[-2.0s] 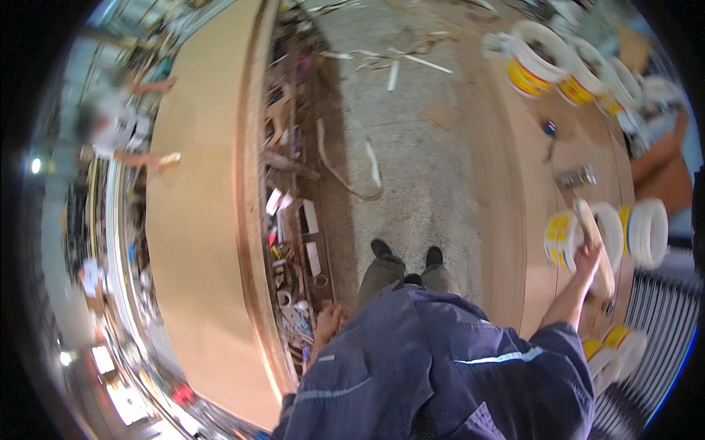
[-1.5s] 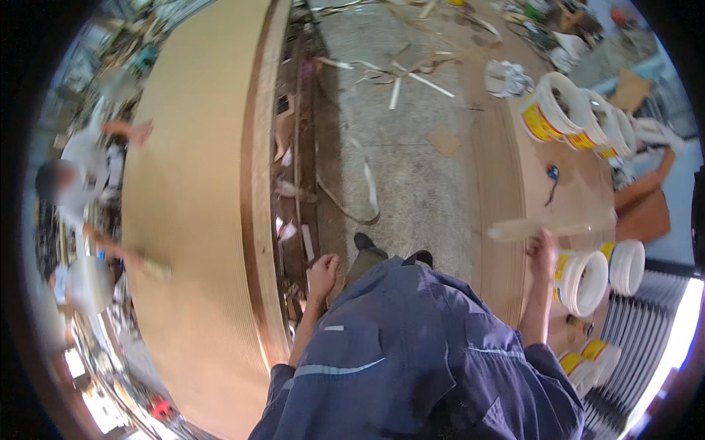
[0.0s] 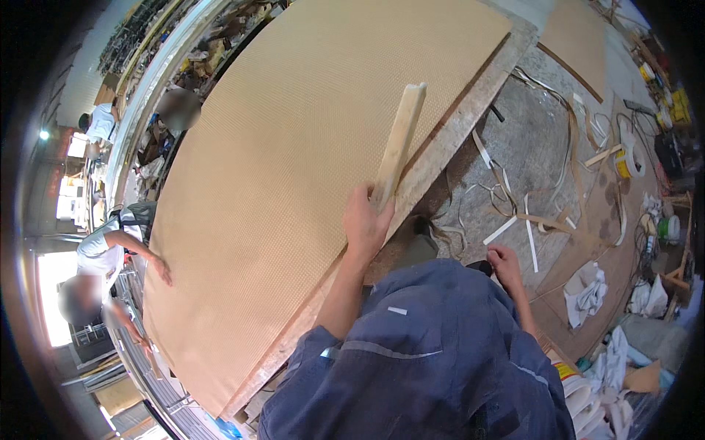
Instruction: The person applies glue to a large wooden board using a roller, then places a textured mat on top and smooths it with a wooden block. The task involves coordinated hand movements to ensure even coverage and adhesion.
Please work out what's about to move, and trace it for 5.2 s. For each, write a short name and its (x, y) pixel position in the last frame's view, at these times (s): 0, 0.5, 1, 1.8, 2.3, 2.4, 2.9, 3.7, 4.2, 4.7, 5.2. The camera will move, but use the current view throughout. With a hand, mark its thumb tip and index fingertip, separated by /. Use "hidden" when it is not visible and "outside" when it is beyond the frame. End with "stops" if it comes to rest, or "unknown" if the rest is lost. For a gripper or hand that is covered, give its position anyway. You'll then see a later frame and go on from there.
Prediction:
long wooden block: (397, 157) (295, 157) (299, 142) (473, 67) (308, 199) (314, 196) (427, 62) (411, 0) (301, 24) outside (450, 6)
left hand: (390, 203)/(369, 191) (307, 161)/(286, 164) (300, 129)/(278, 132) (484, 68)/(476, 52) (316, 187)/(293, 189) (319, 185)/(296, 191) (443, 69)/(421, 54) (425, 2)/outside (310, 12)/(298, 14) outside (455, 12)/outside
right hand: (490, 253)/(485, 255) (496, 195)/(493, 199) (518, 156)/(515, 159) (543, 121)/(539, 124) (508, 117)/(505, 121) (507, 119)/(505, 123) (517, 120)/(515, 124) (547, 107)/(548, 109) (567, 141)/(569, 145) (558, 130)/(557, 135) (543, 121)/(543, 125)

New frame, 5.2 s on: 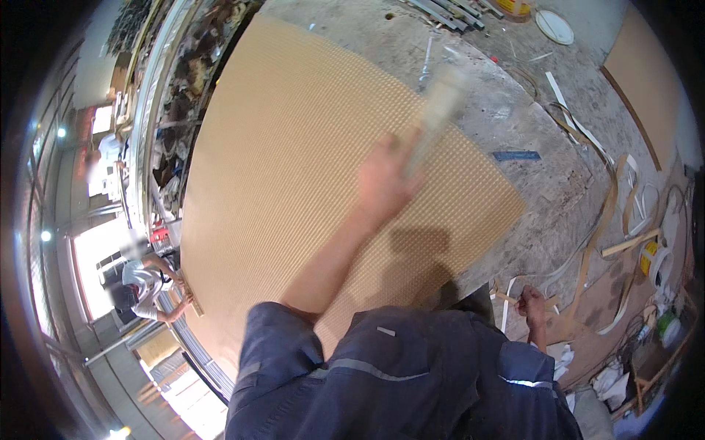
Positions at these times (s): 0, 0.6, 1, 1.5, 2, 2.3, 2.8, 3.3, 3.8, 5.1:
long wooden block: (413, 156) (255, 189) (257, 290) (398, 129) (299, 238) (258, 329) (283, 353) (357, 270) (507, 177) (288, 379)
left hand: (422, 173)/(418, 129) (257, 177)/(237, 173) (246, 277)/(244, 283) (404, 142)/(386, 121) (310, 244)/(286, 230) (252, 321)/(243, 325) (283, 348)/(271, 349) (372, 279)/(344, 258) (519, 198)/(505, 162) (285, 390)/(283, 377)
right hand: (525, 290)/(522, 296) (544, 288)/(543, 295) (536, 297)/(536, 303) (532, 275)/(533, 281) (519, 283)/(519, 287) (480, 304)/(484, 306) (457, 302)/(462, 305) (485, 312)/(486, 311) (517, 329)/(514, 336) (298, 383)/(298, 374)

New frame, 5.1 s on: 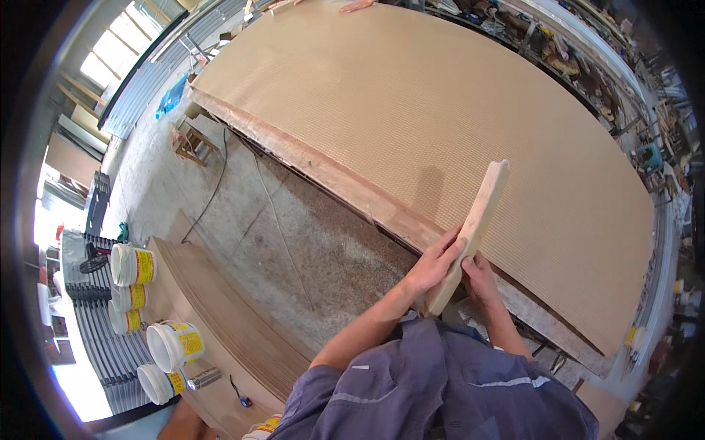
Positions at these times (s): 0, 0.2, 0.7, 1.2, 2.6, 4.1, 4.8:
long wooden block: (468, 239) (466, 207) (414, 86) (275, 113) (423, 133) (233, 83) (297, 97)
left hand: (463, 242)/(462, 226) (410, 232)/(409, 217) (304, 350)/(303, 348) (242, 204)/(247, 206) (216, 257)/(218, 264) (200, 154)/(205, 158) (187, 175)/(190, 179)
right hand: (464, 257)/(456, 246) (470, 214)/(474, 207) (406, 87)/(417, 73) (280, 116)/(287, 106) (416, 125)/(437, 122) (229, 91)/(237, 76) (291, 96)/(308, 89)

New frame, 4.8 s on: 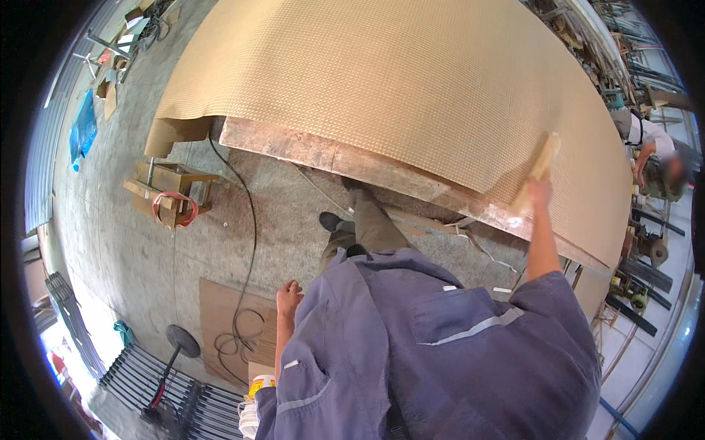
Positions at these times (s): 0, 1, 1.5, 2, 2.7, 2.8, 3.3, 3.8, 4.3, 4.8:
long wooden block: (536, 176) (537, 140) (461, 134) (511, 160) (427, 41) (350, 42) (305, 36) outside outside (227, 101)
left hand: (294, 281)/(294, 279) (302, 283)/(304, 283) (367, 224)/(369, 229) (422, 174)/(425, 184) (319, 146)/(330, 152) (295, 141)/(305, 145) (289, 74)/(284, 58) (295, 79)/(282, 62) (290, 73)/(275, 54) (216, 121)/(217, 120)
right hand: (529, 173)/(545, 167) (533, 140)/(547, 127) (469, 150)/(463, 131) (509, 175)/(517, 160) (426, 47)/(434, 33) (361, 50)/(359, 28) (327, 45)/(311, 32) outside outside (251, 109)/(230, 90)

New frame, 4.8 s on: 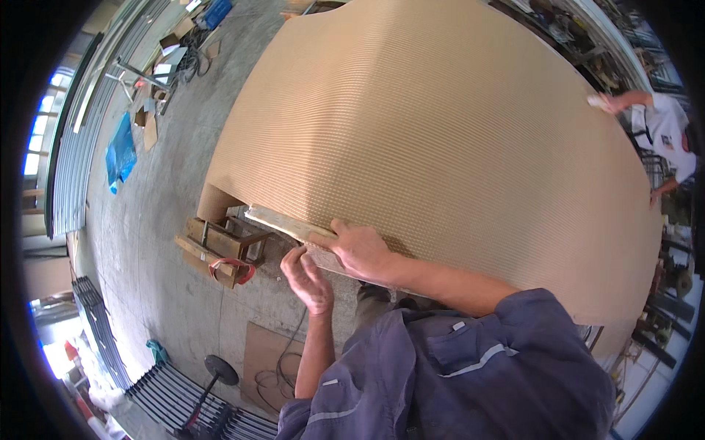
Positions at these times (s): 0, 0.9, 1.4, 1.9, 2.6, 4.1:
long wooden block: (314, 234) (473, 161) (324, 219) (329, 248) (481, 255) (534, 74)
left hand: (306, 257)/(304, 250) (325, 344)/(328, 346) (317, 313)/(319, 311) (330, 291)/(331, 289) (317, 282)/(317, 277) (360, 200)/(339, 179)
right hand: (340, 244)/(317, 224) (476, 172)/(484, 146) (331, 225)/(313, 203) (341, 261)/(322, 242) (476, 266)/(493, 244) (527, 64)/(535, 61)

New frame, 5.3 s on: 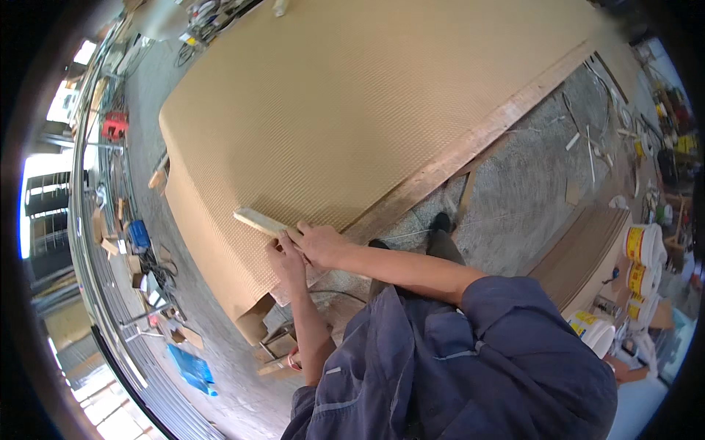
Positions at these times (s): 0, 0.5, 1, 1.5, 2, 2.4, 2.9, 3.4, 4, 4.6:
long wooden block: (289, 234) (288, 240) (276, 225) (477, 67) (497, 56) (396, 137) (508, 44) (577, 24) (571, 22) (592, 18)
left hand: (283, 233)/(277, 239) (271, 229)/(264, 234) (276, 202)/(261, 213) (487, 62)/(473, 59) (509, 54)/(494, 51) (390, 108)/(380, 125) (511, 33)/(493, 28) (581, 24)/(573, 16) (573, 19)/(562, 13) (594, 18)/(588, 13)
right hand: (310, 252)/(292, 229) (500, 212)/(496, 206) (557, 293)/(554, 293) (545, 236)/(540, 234) (564, 218)/(559, 217) (588, 190)/(583, 190) (600, 171)/(595, 173) (610, 146)/(609, 147) (624, 129)/(621, 130) (627, 112)/(625, 113)

